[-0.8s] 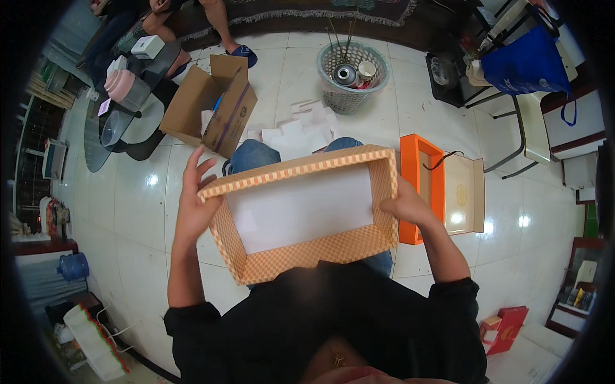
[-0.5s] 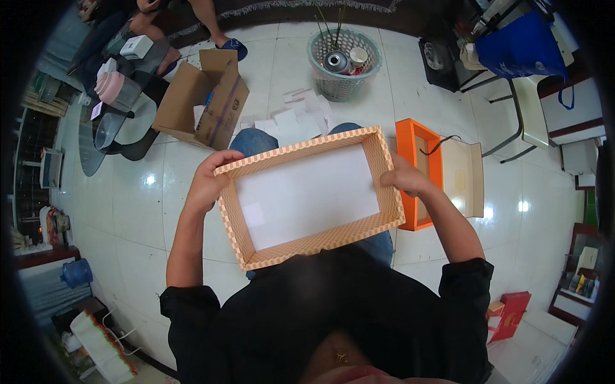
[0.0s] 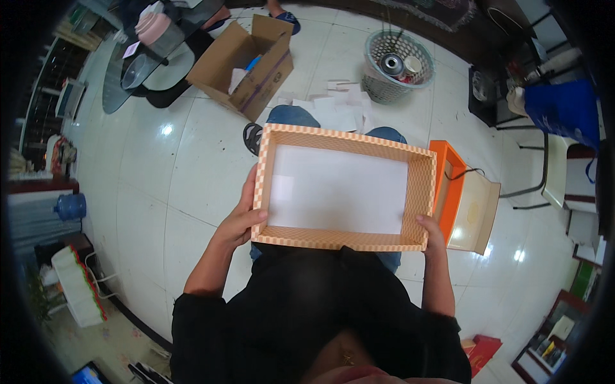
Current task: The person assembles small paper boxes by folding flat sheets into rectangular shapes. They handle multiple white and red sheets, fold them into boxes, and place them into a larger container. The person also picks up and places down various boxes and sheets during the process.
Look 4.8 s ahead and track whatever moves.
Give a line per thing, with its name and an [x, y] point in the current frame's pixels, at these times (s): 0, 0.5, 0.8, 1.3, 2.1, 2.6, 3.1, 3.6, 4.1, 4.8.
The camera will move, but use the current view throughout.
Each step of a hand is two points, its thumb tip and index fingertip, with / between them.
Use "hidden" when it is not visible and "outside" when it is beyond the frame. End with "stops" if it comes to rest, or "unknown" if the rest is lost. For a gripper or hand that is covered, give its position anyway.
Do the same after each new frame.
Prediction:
orange checkered box with white bottom: [341, 190] [301, 89] [315, 94] [316, 68] [312, 123] [316, 125] [313, 126] [313, 125] [209, 131] [200, 97]
small white paper square: [283, 187] [311, 146] [332, 117] [372, 64] hidden hidden hidden [332, 133] [407, 79] [404, 52]
left hand: [268, 210]/[258, 165] [279, 161]/[226, 108] [313, 168]/[321, 159] [249, 134]/[239, 102] [270, 131]/[243, 117] [274, 132]/[246, 115] [274, 135]/[247, 116] [273, 136]/[245, 117] [169, 161]/[173, 153] [155, 123]/[162, 117]
right hand: [417, 212]/[411, 198] [445, 157]/[426, 135] [411, 123]/[368, 119] [317, 155]/[322, 145] [311, 185]/[315, 166] [331, 133]/[330, 130] [341, 135]/[337, 128] [337, 148]/[335, 133] [400, 79]/[407, 75] [418, 58]/[428, 48]

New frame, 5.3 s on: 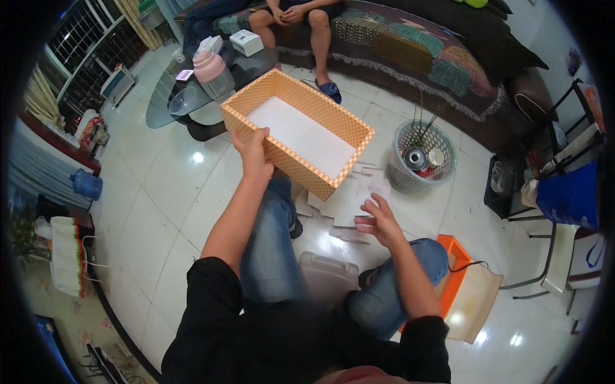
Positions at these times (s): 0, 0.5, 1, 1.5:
orange checkered box with white bottom: [298, 133] [314, 150] [332, 162] [297, 101]
left hand: [268, 132]/[239, 131] [266, 175]/[235, 152] [258, 176]/[269, 162] [263, 135]/[271, 133]
right hand: [366, 201]/[372, 194] [364, 209]/[365, 190] [423, 201]/[413, 186] [415, 204]/[408, 200]

